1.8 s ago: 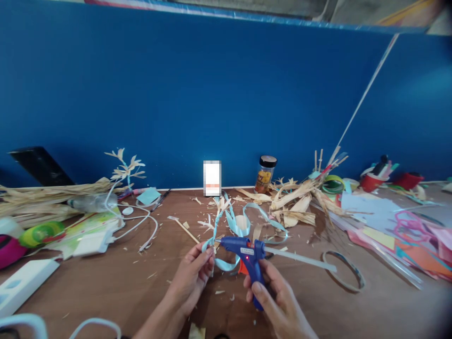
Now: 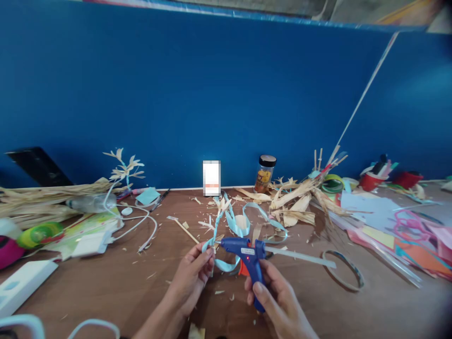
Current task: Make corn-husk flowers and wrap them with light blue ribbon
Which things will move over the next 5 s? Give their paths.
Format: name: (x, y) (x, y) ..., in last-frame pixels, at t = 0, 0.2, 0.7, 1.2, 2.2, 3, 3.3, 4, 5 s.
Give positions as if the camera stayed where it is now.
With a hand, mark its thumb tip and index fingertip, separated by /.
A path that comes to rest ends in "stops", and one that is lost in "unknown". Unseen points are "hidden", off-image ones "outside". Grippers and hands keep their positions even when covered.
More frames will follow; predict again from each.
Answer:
blue hot glue gun: (248, 253) (249, 251) (259, 248) (352, 258) (344, 263) stops
flower stem with light blue ribbon: (214, 235) (214, 235) (217, 236) (210, 234) (214, 238) (208, 235) (198, 233) (217, 240) (219, 240)
small corn-husk flower: hidden hidden hidden (256, 262) (253, 256) (302, 262) (278, 251) (230, 228) (229, 226)
left hand: (213, 250)/(210, 248) (213, 251)/(209, 248) (214, 251)/(211, 248) (209, 249)/(205, 244) (212, 251)/(210, 248) (206, 250)/(205, 246) (200, 244)/(197, 241) (215, 254)/(213, 249) (217, 255)/(218, 248)
right hand: (258, 281)/(251, 263) (258, 280)/(251, 262) (267, 273)/(261, 256) (360, 280)/(363, 262) (261, 266)/(263, 273) (320, 257)/(320, 259) (393, 227)/(384, 227) (223, 242)/(225, 245) (223, 239)/(226, 244)

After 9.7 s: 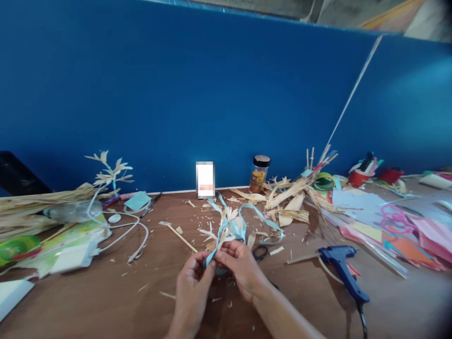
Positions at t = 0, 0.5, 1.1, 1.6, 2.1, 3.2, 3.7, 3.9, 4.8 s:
flower stem with light blue ribbon: (216, 246) (220, 246) (247, 246) (269, 214) (284, 214) (270, 220) (287, 207) (301, 209) (242, 219)
left hand: (214, 261)/(212, 255) (219, 266)/(217, 255) outside/(238, 266) (228, 262)/(225, 256) (204, 236)/(206, 228) (206, 262)/(194, 232) (240, 318)/(250, 312) (221, 293)/(226, 294) (235, 270)/(234, 240)
right hand: (217, 253)/(216, 248) (222, 250)/(221, 249) (252, 248)/(248, 245) (289, 214)/(289, 209) (286, 217)/(284, 216) (274, 230)/(272, 229) (298, 210)/(296, 209) (308, 208)/(308, 208) (245, 223)/(245, 223)

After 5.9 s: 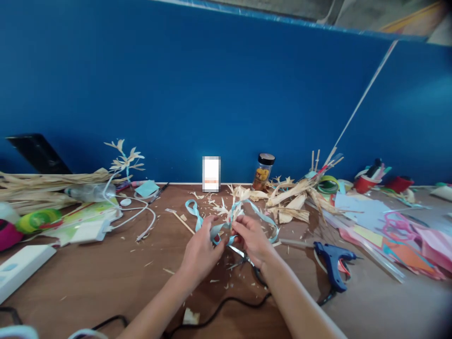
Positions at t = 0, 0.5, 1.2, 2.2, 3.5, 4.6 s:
blue hot glue gun: (332, 259) (332, 259) (332, 259) (332, 259) (352, 253) (289, 230)
flower stem with light blue ribbon: (230, 220) (232, 220) (227, 226) (224, 226) (217, 225) (217, 225)
left hand: (224, 237)/(219, 219) (208, 234)/(222, 213) (220, 231)/(221, 222) (226, 237)/(224, 241) (220, 236)/(217, 238) (220, 237)/(217, 239)
right hand: (232, 222)/(233, 224) (235, 222)/(234, 225) (230, 229)/(230, 231) (228, 229)/(226, 228) (351, 263)/(362, 253) (299, 249)/(290, 244)

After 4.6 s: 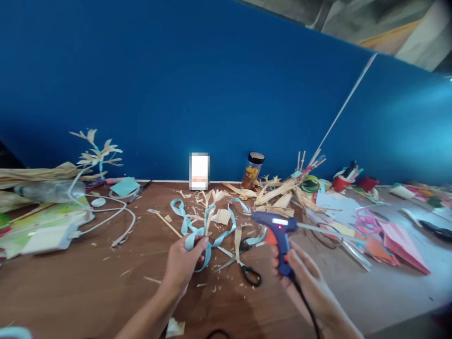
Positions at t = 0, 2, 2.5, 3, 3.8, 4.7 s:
blue hot glue gun: (278, 231) (335, 240) (316, 263) (256, 255) (241, 252) (241, 254)
flower stem with light blue ribbon: (206, 227) (213, 229) (215, 231) (209, 228) stops
left hand: (209, 239)/(205, 241) (215, 244)/(211, 247) (215, 246)/(212, 251) (211, 240)/(209, 245) stops
right hand: (289, 251)/(279, 245) (335, 254)/(331, 250) (319, 276)/(311, 267) (273, 271)/(263, 273) (256, 264)/(249, 277) (256, 266)/(250, 276)

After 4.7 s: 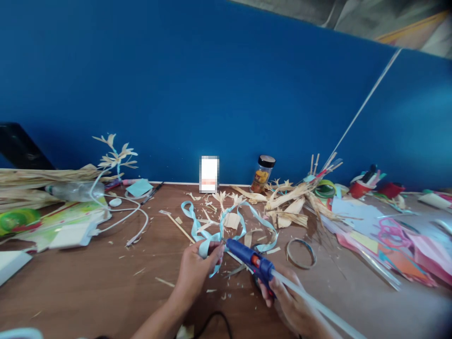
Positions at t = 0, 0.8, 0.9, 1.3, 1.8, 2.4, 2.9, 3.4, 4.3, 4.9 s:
blue hot glue gun: (253, 261) (256, 257) (258, 256) (260, 254) (265, 252) (259, 253) (264, 251) (257, 250) stops
right hand: (269, 276)/(261, 285) (271, 270)/(261, 284) (272, 267)/(261, 281) (273, 264)/(260, 278) (277, 263)/(261, 275) (272, 263)/(259, 276) (278, 264)/(267, 293) (271, 262)/(263, 291) (272, 261)/(262, 287) (272, 262)/(259, 273)

